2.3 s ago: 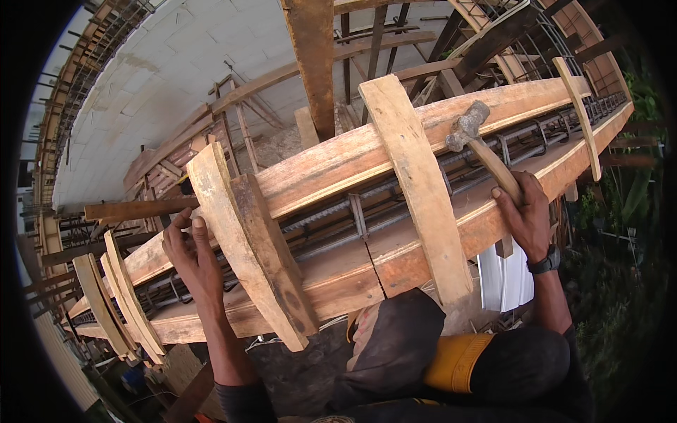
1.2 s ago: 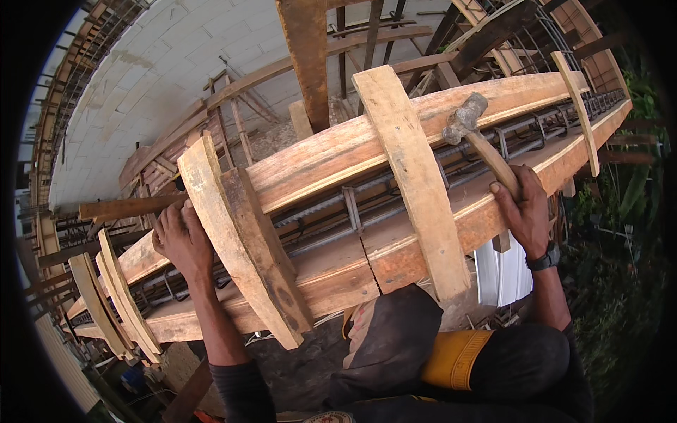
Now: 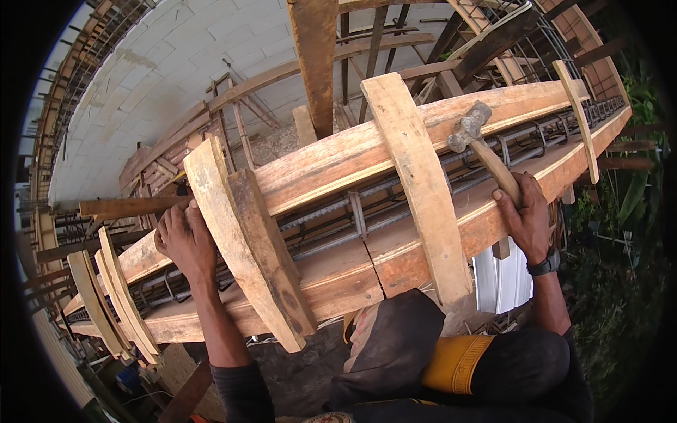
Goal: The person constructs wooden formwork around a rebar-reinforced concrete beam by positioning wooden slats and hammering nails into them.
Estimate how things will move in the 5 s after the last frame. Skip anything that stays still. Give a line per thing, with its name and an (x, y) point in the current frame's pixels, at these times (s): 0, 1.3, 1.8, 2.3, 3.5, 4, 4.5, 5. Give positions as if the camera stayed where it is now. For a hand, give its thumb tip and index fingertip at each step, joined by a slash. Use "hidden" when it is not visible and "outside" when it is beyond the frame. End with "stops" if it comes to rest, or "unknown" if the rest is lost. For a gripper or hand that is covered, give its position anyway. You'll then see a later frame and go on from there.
ball-peen hammer with wooden handle: (488, 158) (486, 158) (477, 151) (485, 155) (481, 159) (476, 160) (478, 161) (513, 157)
left hand: (194, 204)/(188, 208) (191, 206)/(186, 210) (176, 199)/(169, 195) (164, 187)/(165, 182) (199, 183)/(187, 178) (222, 249)/(179, 242) (424, 206)/(406, 193) (446, 221)/(405, 206)
right hand: (499, 193)/(510, 179) (497, 193)/(509, 179) (490, 186)/(504, 170) (487, 183)/(497, 173) (495, 191)/(508, 178) (486, 192)/(502, 179) (489, 194)/(503, 179) (527, 187)/(527, 175)

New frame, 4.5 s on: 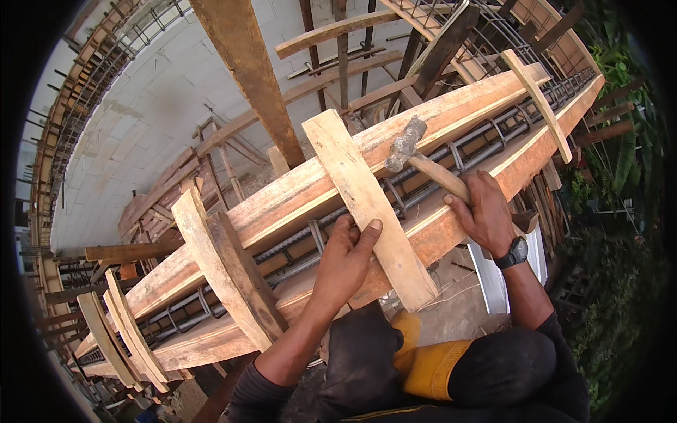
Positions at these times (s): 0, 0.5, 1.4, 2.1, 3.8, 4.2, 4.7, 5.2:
ball-peen hammer with wooden handle: (434, 171) (465, 160) (383, 74) (384, 107) (399, 111) (400, 99) (376, 93) (394, 100)
flat light wooden slat: (367, 204) (372, 201) (381, 200) (384, 194) (386, 188) (387, 188) (386, 185) (383, 181)
left hand: (380, 222)/(367, 213) (405, 233)/(368, 225) (418, 236)/(374, 231) (422, 237)/(376, 231) (427, 237)/(382, 230) (424, 235)/(382, 228) stops
right hand: (449, 200)/(463, 183) (481, 186)/(484, 175) (404, 85)/(415, 68) (400, 109)/(408, 99) (410, 106)/(413, 95) (407, 100)/(410, 88) (393, 95)/(399, 85) (397, 106)/(399, 95)

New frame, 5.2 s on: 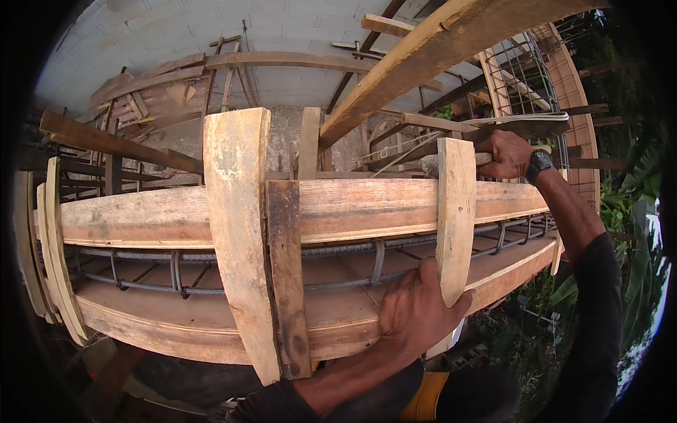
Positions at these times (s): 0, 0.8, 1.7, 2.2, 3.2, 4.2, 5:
ball-peen hammer with wooden handle: (480, 159) (483, 156) (481, 153) (525, 346) (412, 355) (402, 358) (413, 346)
flat light wooden slat: (455, 235) (457, 242) (451, 244) (437, 249) (431, 252) (423, 255) (422, 256)
left hand: (465, 301)/(432, 280) (467, 299)/(432, 276) (458, 296)/(427, 277) (450, 285)/(415, 276) (443, 273)/(410, 269) (435, 263)/(403, 272) (430, 266)/(402, 273)
right hand: (483, 167)/(485, 156) (496, 169)/(500, 161) (494, 163)/(497, 152) (522, 365)/(512, 357) (418, 375)/(419, 369) (412, 372)/(410, 360) (415, 373)/(414, 360)

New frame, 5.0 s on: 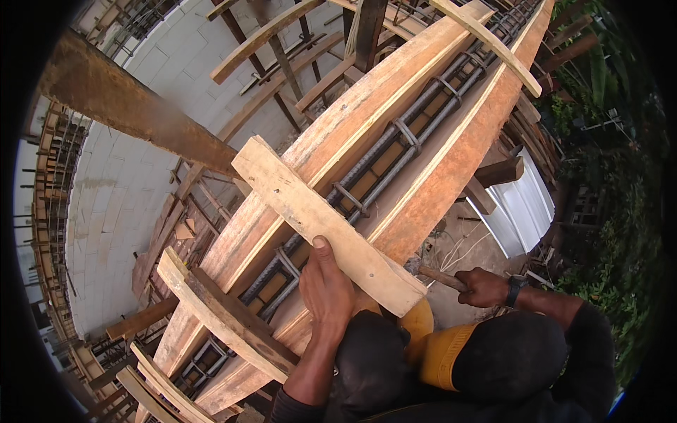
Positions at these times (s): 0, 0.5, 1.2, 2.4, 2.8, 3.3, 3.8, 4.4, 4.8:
ball-peen hammer with wooden handle: (442, 278) (446, 290) (495, 267) (305, 72) (353, 91) (344, 129) (322, 164) (329, 181) (410, 111)
flat light wooden slat: (324, 226) (324, 225) (332, 216) (301, 204) (291, 257) (314, 255) (317, 259) (308, 260) (258, 265)
left hand: (316, 237)/(335, 245) (312, 240)/(336, 245) (358, 240)/(348, 231) (347, 271)/(351, 237) (270, 271)/(324, 251) (286, 269)/(334, 233) (288, 269)/(335, 233) (276, 277)/(333, 239) (245, 305)/(294, 258)
right hand: (461, 303)/(456, 289) (464, 310)/(464, 300) (502, 287)/(507, 278) (318, 87)/(334, 69) (349, 146)/(359, 119) (367, 194)/(325, 129) (370, 199)/(316, 151) (385, 216)/(329, 160) (412, 155)/(429, 144)

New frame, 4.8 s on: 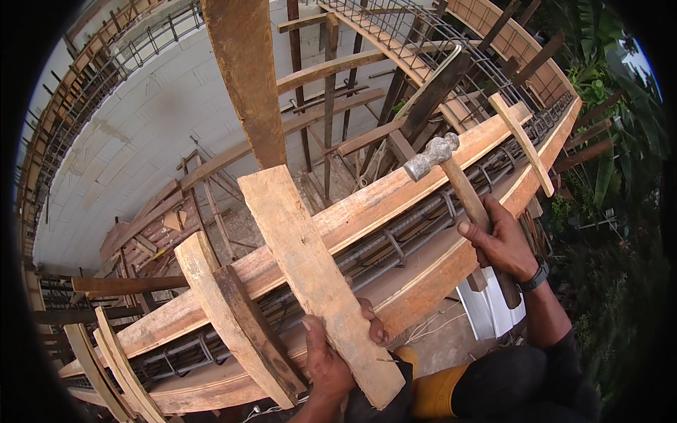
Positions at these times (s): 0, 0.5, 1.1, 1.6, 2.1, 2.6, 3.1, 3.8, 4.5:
ball-peen hammer with wooden handle: (463, 190) (481, 185) (469, 200) stops
flat light wooden slat: (315, 281) (330, 260) (375, 218) (404, 208) (425, 205) (446, 211) (429, 209) (324, 257) (318, 273)
loose steel nail: hidden hidden (372, 240) (403, 230) (440, 218) (463, 201) (483, 184) (407, 277) (431, 255)
left hand: (294, 315)/(347, 283) (312, 292)/(360, 261) (436, 291)/(389, 264) (437, 281)/(413, 259) (443, 276)/(417, 252) (454, 279)/(427, 246) (448, 283)/(432, 261) (305, 252)/(352, 251) (315, 269)/(329, 236)
right hand: (463, 225)/(470, 220) (481, 209)/(496, 188) (414, 252)/(427, 179) (424, 226)/(434, 218) (456, 232)/(464, 222) (462, 218)/(466, 215) (498, 184)/(478, 193) (408, 292)/(406, 286) (418, 281)/(419, 275)

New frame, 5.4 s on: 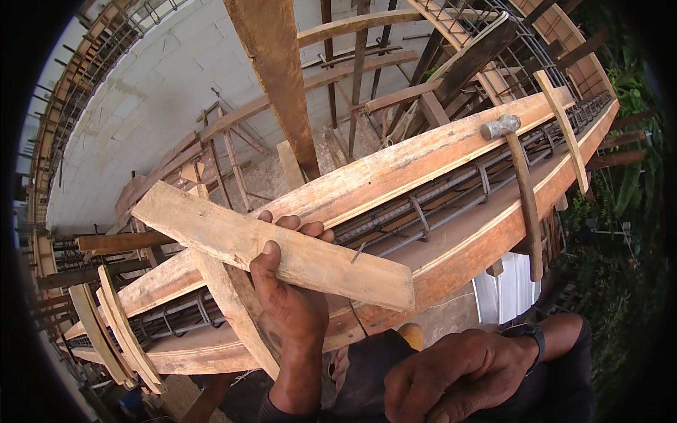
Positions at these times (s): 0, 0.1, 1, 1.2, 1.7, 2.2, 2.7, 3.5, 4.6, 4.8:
ball-peen hammer with wooden handle: (523, 178) (523, 178) (523, 178) (523, 178) (523, 178) (523, 178) (519, 163) (422, 157) (447, 132) (424, 169)
flat light wooden slat: (270, 251) (259, 248) (418, 211) (507, 194) (401, 183) (359, 196) (356, 262) (389, 281) (396, 289) (397, 288)
left hand: (265, 246)/(273, 212) (252, 243)/(262, 213) (412, 283)/(429, 191) (452, 364)/(446, 320) (379, 282)/(375, 243) (373, 279)/(358, 240) (360, 284)/(392, 259) (399, 306)/(428, 273) (405, 312)/(437, 279) (406, 311)/(437, 279)
right hand: outside outside (613, 224)/(604, 159) (638, 147)/(616, 102) (439, 56)/(422, 43) (387, 164)/(369, 131) (515, 179)/(528, 169) (453, 180)/(446, 124) (452, 178)/(444, 112) (444, 191)/(438, 136)

